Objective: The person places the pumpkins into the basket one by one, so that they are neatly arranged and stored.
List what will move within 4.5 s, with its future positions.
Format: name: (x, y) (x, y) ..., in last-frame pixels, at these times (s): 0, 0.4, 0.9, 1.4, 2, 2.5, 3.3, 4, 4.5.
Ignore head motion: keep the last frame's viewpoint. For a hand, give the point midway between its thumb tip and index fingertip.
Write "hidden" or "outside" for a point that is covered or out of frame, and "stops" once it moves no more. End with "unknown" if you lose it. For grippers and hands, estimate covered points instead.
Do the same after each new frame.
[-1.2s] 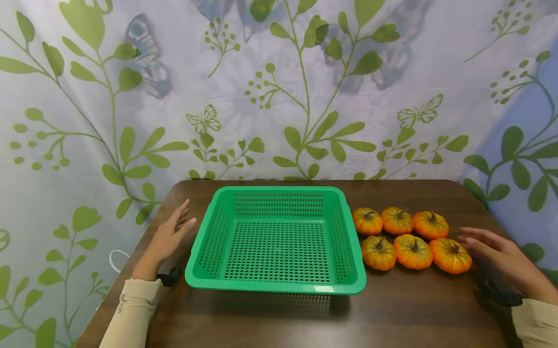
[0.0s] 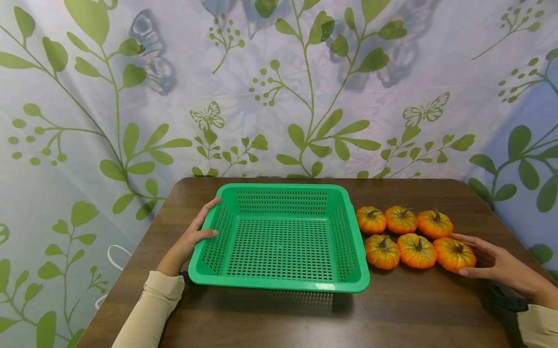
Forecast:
small orange pumpkin: (454, 255) (455, 254) (460, 249) (454, 241) (437, 230) (417, 224) (373, 222) (343, 216) (325, 215)
right hand: (459, 251) (459, 250) (465, 246) (457, 236) (442, 228) (423, 221) (380, 220) (350, 213) (330, 211)

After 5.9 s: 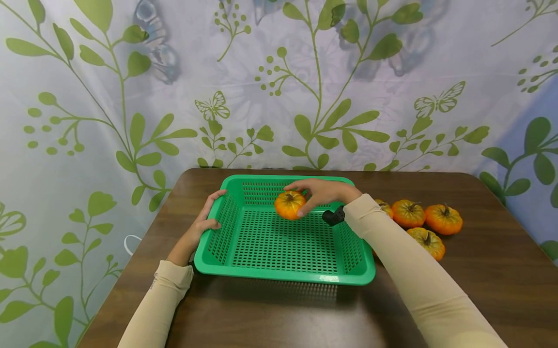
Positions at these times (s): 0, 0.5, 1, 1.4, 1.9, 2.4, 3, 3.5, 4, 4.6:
small orange pumpkin: (289, 205) (277, 204) (270, 208) (264, 214) (254, 214) (250, 212) stops
right hand: (294, 202) (283, 201) (274, 206) (267, 211) (257, 211) (255, 209) (258, 207) (263, 202) (263, 197) (273, 184)

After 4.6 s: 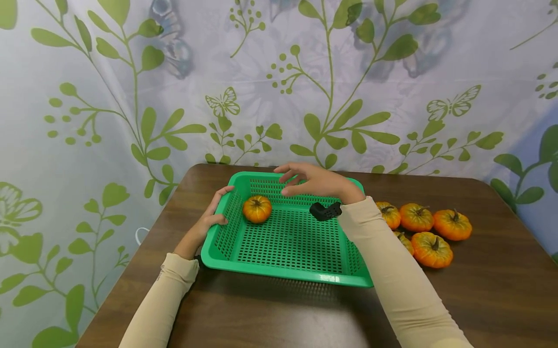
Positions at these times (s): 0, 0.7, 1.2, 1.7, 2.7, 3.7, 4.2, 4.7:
right hand: (282, 182) (305, 178) (324, 183) (348, 188) (386, 210) (421, 228) (438, 232) (446, 241)

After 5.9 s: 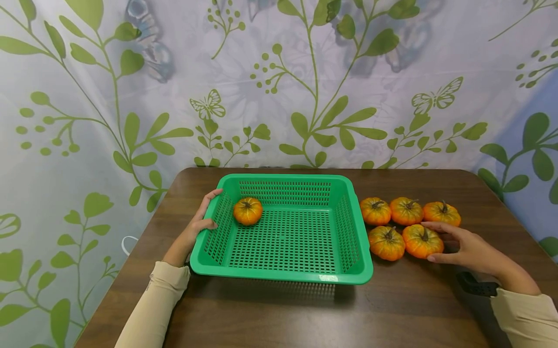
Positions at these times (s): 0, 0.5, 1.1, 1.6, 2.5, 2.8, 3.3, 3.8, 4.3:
small orange pumpkin: (423, 242) (427, 238) (425, 229) (415, 222) (382, 212) (374, 210) (361, 206) (347, 201) (326, 199)
right hand: (431, 242) (435, 239) (435, 230) (425, 222) (391, 213) (383, 210) (369, 206) (355, 200) (334, 197)

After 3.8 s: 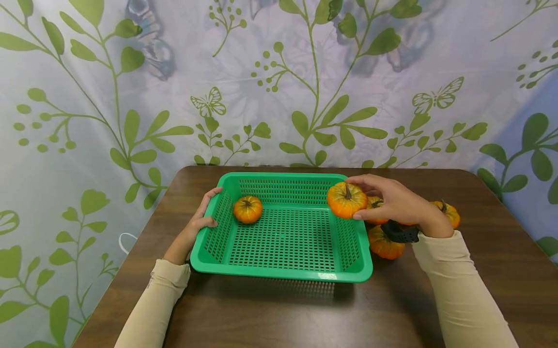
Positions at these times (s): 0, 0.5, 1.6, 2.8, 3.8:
small orange pumpkin: (347, 200) (327, 198) (297, 198) (280, 204) (276, 211)
right hand: (356, 199) (334, 196) (303, 196) (286, 202) (281, 208)

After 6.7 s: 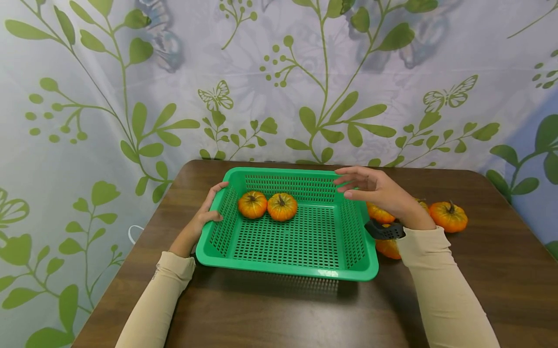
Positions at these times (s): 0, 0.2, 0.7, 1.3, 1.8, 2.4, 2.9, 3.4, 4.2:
small orange pumpkin: (390, 246) (390, 246) (390, 246) (390, 246) (390, 246) (390, 246) (390, 246) (394, 242) (398, 238)
right hand: (344, 183) (353, 184) (367, 191) (382, 204) (392, 218) (400, 229) (400, 238) (398, 241) (404, 237)

